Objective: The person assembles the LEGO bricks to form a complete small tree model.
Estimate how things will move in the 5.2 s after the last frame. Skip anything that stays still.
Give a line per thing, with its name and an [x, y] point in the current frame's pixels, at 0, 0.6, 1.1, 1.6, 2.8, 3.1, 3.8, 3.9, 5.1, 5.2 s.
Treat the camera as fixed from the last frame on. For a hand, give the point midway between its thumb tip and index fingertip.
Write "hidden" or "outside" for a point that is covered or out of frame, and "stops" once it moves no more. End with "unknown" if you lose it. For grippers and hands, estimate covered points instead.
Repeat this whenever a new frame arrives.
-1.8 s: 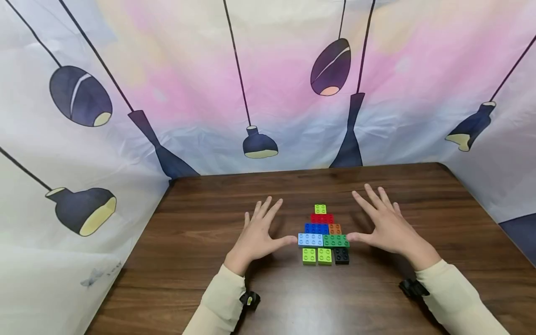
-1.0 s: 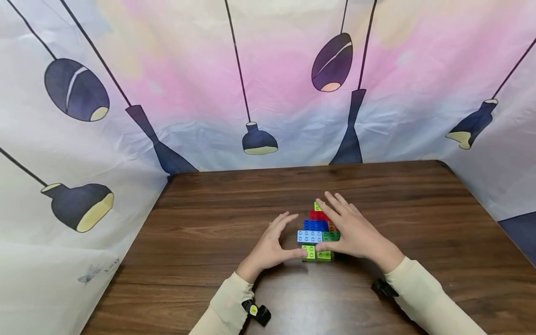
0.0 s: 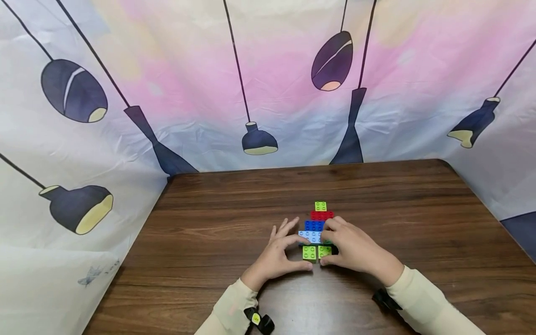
lime green square brick: [309, 253] [309, 254] [309, 255] [306, 249] [296, 236] [296, 235] [297, 234] [297, 234] [300, 238] [300, 237]
lime green square brick: [324, 252] [324, 253] [324, 254] [323, 255] [328, 239] [323, 229] [311, 225] [311, 225] [306, 230] [306, 231]
left hand: [304, 256] [304, 258] [303, 259] [300, 253] [292, 235] [291, 234] [292, 232] [293, 233] stops
right hand: [315, 255] [320, 259] [320, 260] [319, 262] [321, 242] [314, 228] [303, 227] [303, 228] [297, 234] [297, 233]

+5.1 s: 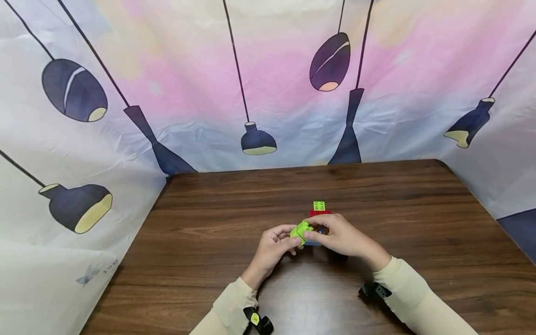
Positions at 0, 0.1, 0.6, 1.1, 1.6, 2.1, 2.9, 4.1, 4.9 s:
right hand: [295, 232] [295, 232] [295, 231] [296, 235] [296, 235] [296, 236] [296, 241] [299, 234] [312, 229]

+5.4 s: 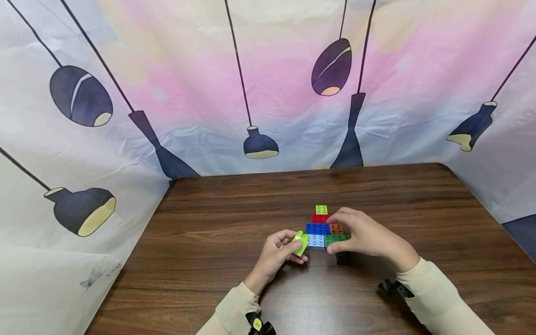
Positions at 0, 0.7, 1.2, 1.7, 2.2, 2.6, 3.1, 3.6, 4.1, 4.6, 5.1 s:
black square brick: [343, 258] [343, 258] [343, 258] [342, 255] [340, 257] [340, 261] [340, 262] [340, 262] [341, 263] [335, 258] [330, 243]
right hand: [321, 238] [323, 245] [329, 256] [332, 262] [332, 264] [332, 267] [333, 270] [332, 270] [332, 271] [322, 262] [318, 244]

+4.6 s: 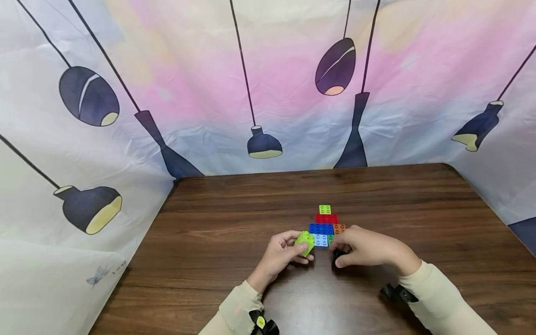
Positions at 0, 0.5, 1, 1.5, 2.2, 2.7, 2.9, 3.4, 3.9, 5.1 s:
black square brick: [338, 257] [333, 242] [329, 233] [327, 231] [323, 228] [317, 233] [315, 234] [316, 234] stops
right hand: [325, 261] [321, 244] [321, 234] [319, 231] [314, 228] [310, 235] [310, 235] [309, 238] [310, 241] [311, 243]

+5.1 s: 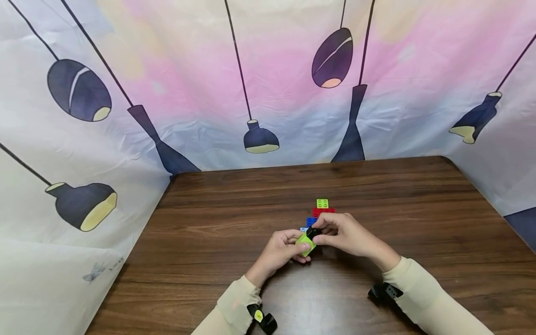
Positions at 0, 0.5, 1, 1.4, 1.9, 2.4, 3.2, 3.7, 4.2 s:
light blue long brick: [304, 230] [304, 230] [304, 230] [304, 230] [304, 230] [304, 230] [304, 230] [316, 233] [319, 240]
left hand: [304, 245] [305, 246] [305, 245] [305, 247] [305, 246] [304, 238] stops
right hand: [308, 238] [307, 238] [307, 238] [307, 239] [304, 239] [300, 236] [312, 227] [314, 239] [312, 245]

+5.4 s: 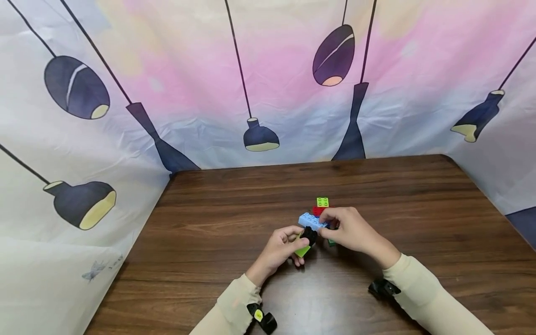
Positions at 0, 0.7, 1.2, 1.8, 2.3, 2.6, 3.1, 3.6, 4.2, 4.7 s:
light blue long brick: [312, 222] [308, 218] [305, 221] [303, 221] [303, 225] [302, 223] [298, 222] [295, 225] [293, 222] [296, 226]
right hand: [314, 230] [312, 226] [308, 230] [308, 233] [307, 234] [306, 234] [305, 234] [307, 232] [329, 244] [328, 255]

